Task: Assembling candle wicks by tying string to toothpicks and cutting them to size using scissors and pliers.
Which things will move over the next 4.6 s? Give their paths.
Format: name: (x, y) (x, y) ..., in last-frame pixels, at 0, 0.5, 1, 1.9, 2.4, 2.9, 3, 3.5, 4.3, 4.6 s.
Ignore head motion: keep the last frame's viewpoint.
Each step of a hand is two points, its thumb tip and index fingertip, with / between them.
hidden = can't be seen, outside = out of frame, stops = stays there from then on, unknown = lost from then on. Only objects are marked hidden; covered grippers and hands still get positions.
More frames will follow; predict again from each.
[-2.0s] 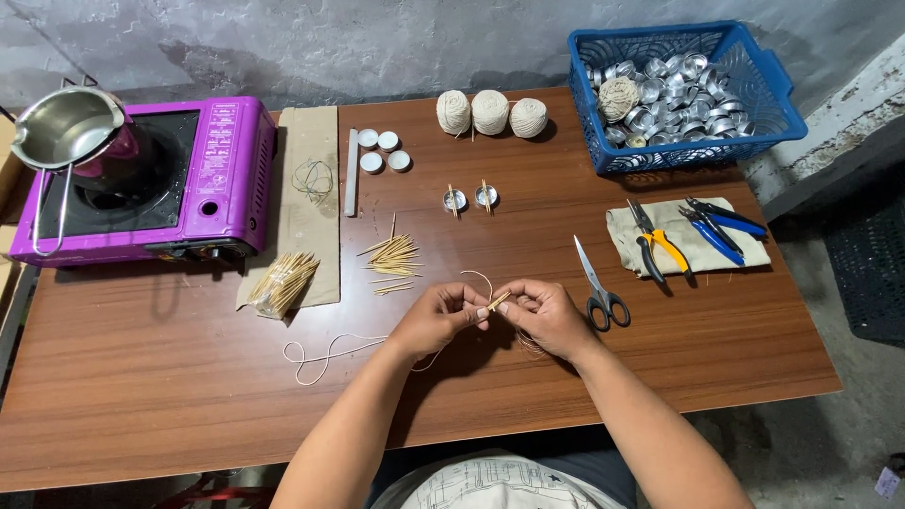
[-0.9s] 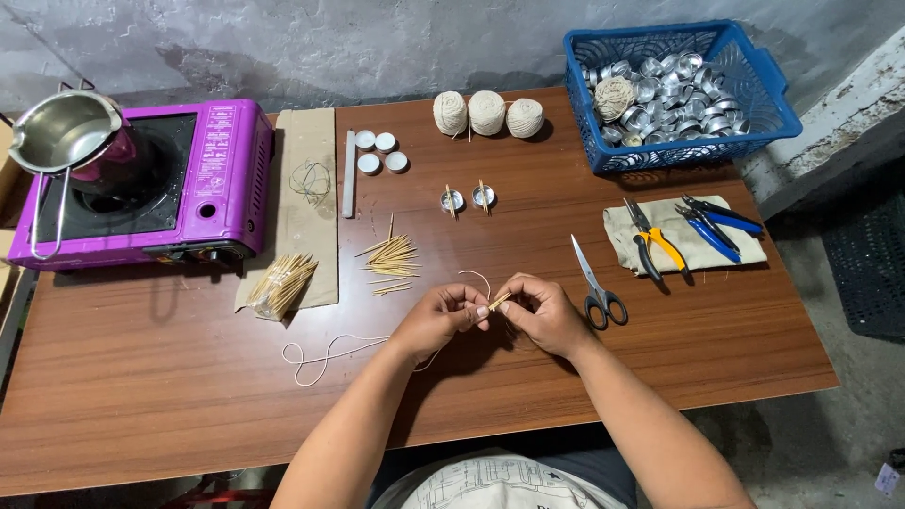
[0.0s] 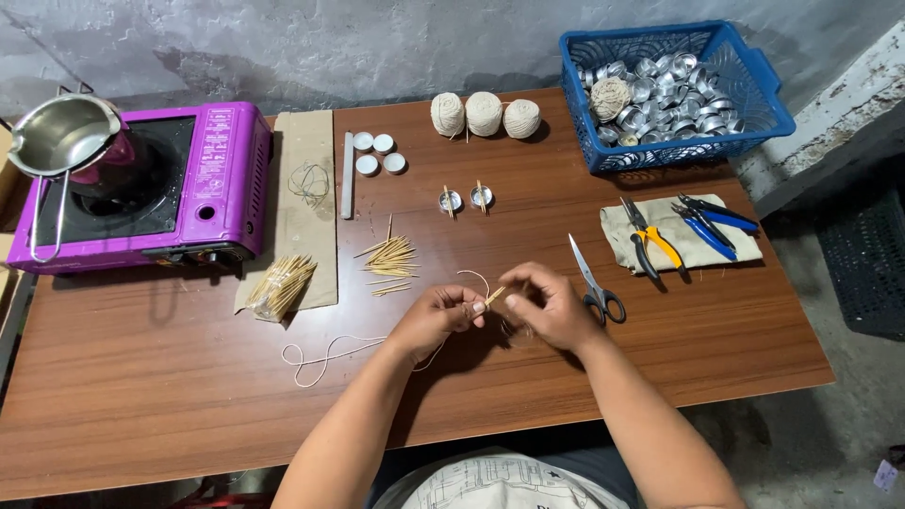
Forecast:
black-handled scissors: (593, 286) (589, 285) (596, 301) (517, 363) (521, 360) (538, 347) (560, 330) (590, 291) stops
thin coil of binding wire: (516, 329) (515, 331) (521, 335) (518, 337) (513, 336) (514, 353) stops
right hand: (507, 295)/(501, 282) (592, 326)/(594, 294) (607, 324)/(612, 285) (518, 389)/(500, 370) (515, 385)/(502, 371) (533, 373)/(519, 347) (554, 352)/(559, 315) (597, 319)/(591, 300) (497, 305)/(492, 306) (497, 308)/(493, 303)

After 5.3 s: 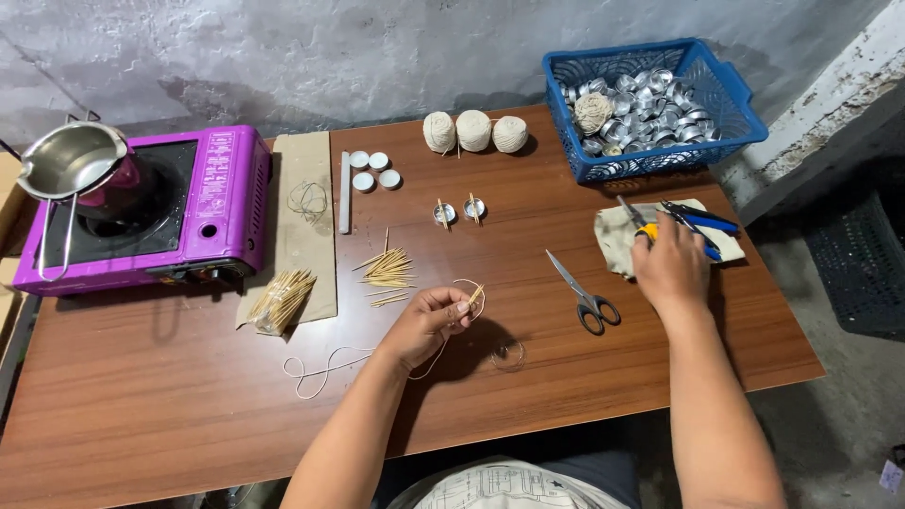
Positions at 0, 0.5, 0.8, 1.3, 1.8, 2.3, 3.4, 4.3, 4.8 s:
yellow and black needle-nose pliers: (645, 228) (548, 325) (546, 324) (538, 334) (535, 335) (535, 334) (514, 359) (507, 367) (527, 341)
tied toothpick wick holder: (474, 297) (474, 303) (474, 307) (475, 316) (475, 315) (475, 316) (472, 319) (462, 318) (479, 302)
left hand: (470, 304)/(473, 302) (470, 310)/(474, 310) (466, 315)/(470, 314) (467, 324)/(473, 322) (466, 322)/(472, 326) (467, 324)/(473, 328) (472, 324)/(476, 324) (464, 314)/(466, 289) (477, 313)/(483, 307)
right hand: (641, 241)/(659, 216) (548, 344)/(560, 329) (545, 335)/(561, 335) (539, 346)/(557, 346) (532, 346)/(550, 346) (532, 339)/(546, 346) (528, 349)/(524, 368) (511, 358)/(516, 373) (533, 330)/(532, 352)

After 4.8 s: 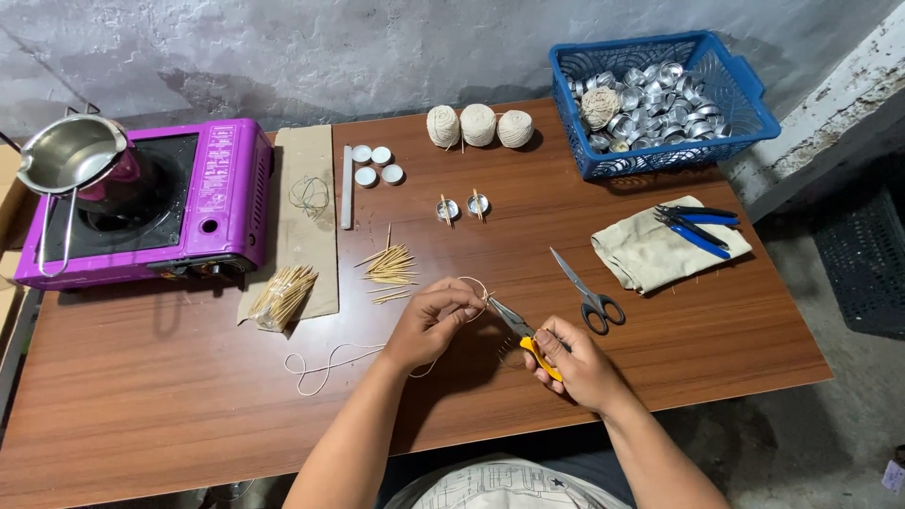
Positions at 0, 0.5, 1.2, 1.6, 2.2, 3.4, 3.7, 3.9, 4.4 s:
yellow and black needle-nose pliers: (530, 341) (530, 344) (516, 353) (524, 337) (523, 339) (511, 352) (511, 351) (512, 350) (516, 345)
tied toothpick wick holder: (482, 301) (485, 300) (471, 312) (483, 292) (478, 301) (465, 322) stops
thin coil of binding wire: (511, 348) (509, 355) hidden hidden (529, 321) stops
left hand: (480, 312)/(486, 307) (481, 308)/(489, 304) (469, 317)/(479, 300) (451, 303)/(481, 304) (425, 309)/(480, 323) (476, 302)/(475, 320) stops
right hand: (537, 329)/(535, 352) (538, 340)/(541, 358) (520, 347)/(520, 364) (531, 336)/(532, 352) (524, 340)/(528, 356) (505, 368)/(533, 365) (501, 367)/(530, 362) (506, 367)/(532, 361) (512, 365)/(531, 357)

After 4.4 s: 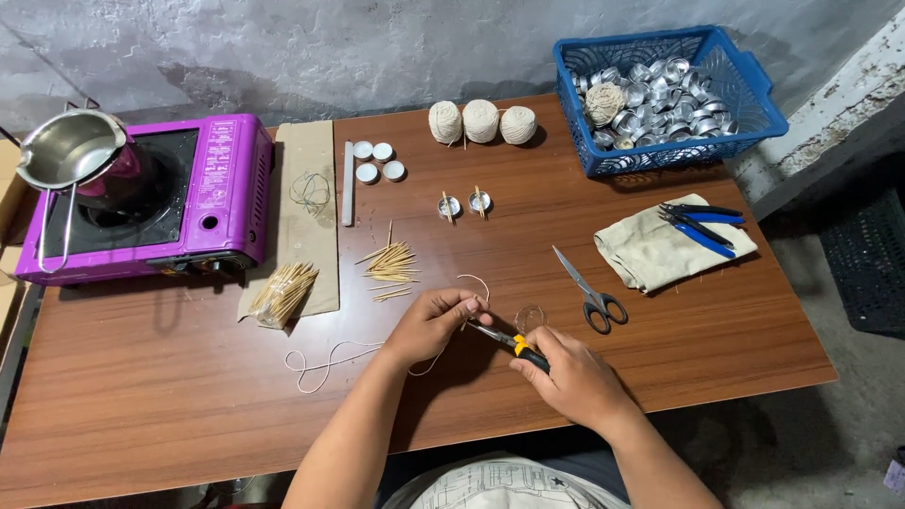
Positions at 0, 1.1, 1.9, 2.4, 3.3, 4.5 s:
yellow and black needle-nose pliers: (518, 345) (573, 291) stops
tied toothpick wick holder: (467, 318) (468, 297) (486, 309) (485, 308) (485, 307) (499, 300)
left hand: (478, 302)/(489, 310) (458, 278)/(466, 275) (480, 292)/(484, 288) (480, 293)/(482, 290) (482, 291)/(485, 286) (488, 311)/(494, 309)
right hand: (514, 364)/(532, 357) (569, 306)/(583, 297) (494, 317)/(493, 309) (490, 315)/(493, 314) (493, 315)/(495, 310) (513, 297)/(509, 296)

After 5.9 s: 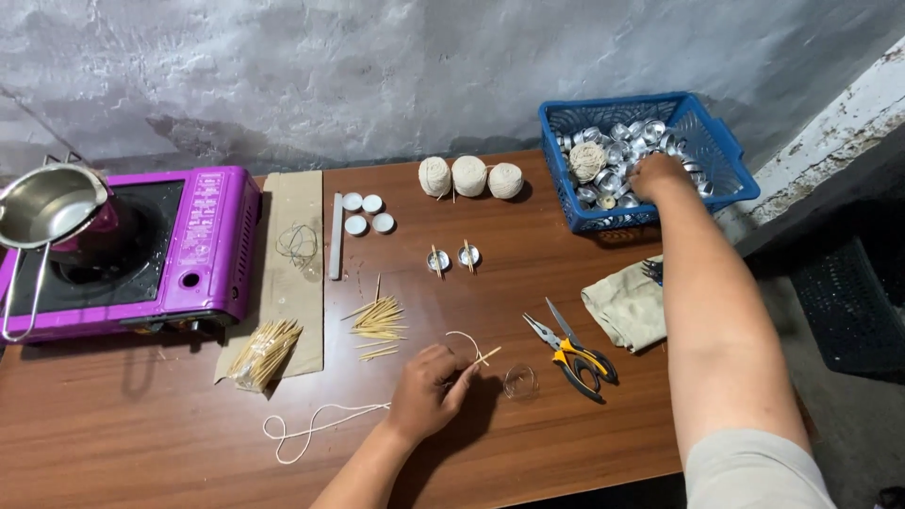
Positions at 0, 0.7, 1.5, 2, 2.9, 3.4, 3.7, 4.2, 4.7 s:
tied toothpick wick holder: (485, 358) (487, 361) (488, 361) (486, 360) (454, 327) stops
empty aluminium tealight cup: hidden (666, 134) (522, 231) (508, 256) (488, 256) (488, 256) (488, 256) (490, 251) (480, 257)
left hand: (475, 369)/(474, 370) (480, 372)/(476, 370) (477, 373)/(478, 367) (473, 372)/(472, 372) (453, 342)/(450, 337) stops
right hand: (632, 179)/(632, 180) (665, 133)/(672, 143) (533, 239)/(524, 234) (505, 270)/(505, 234) (484, 341)/(473, 330) (499, 279)/(492, 267) (500, 280)/(493, 264) (490, 265)/(494, 233) (479, 270)/(481, 243)

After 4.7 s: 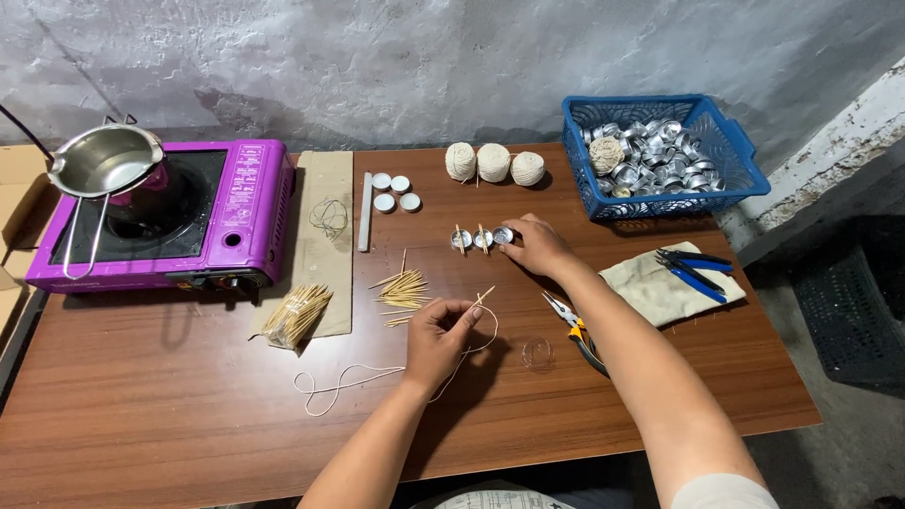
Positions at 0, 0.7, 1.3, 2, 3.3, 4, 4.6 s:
tied toothpick wick holder: (482, 297) (483, 297) (481, 297) (482, 297) (460, 285) (496, 241) (497, 239)
left hand: (481, 311)/(476, 307) (481, 311)/(476, 307) (480, 311)/(476, 308) (480, 310)/(476, 308) (461, 296)/(464, 286) (461, 300)/(463, 291) (468, 303)/(469, 300)
right hand: (501, 249)/(503, 225) (493, 258)/(499, 219) (483, 259)/(489, 224) (485, 256)/(489, 221) (464, 312)/(460, 311) (498, 261)/(495, 264) (502, 256)/(502, 259)

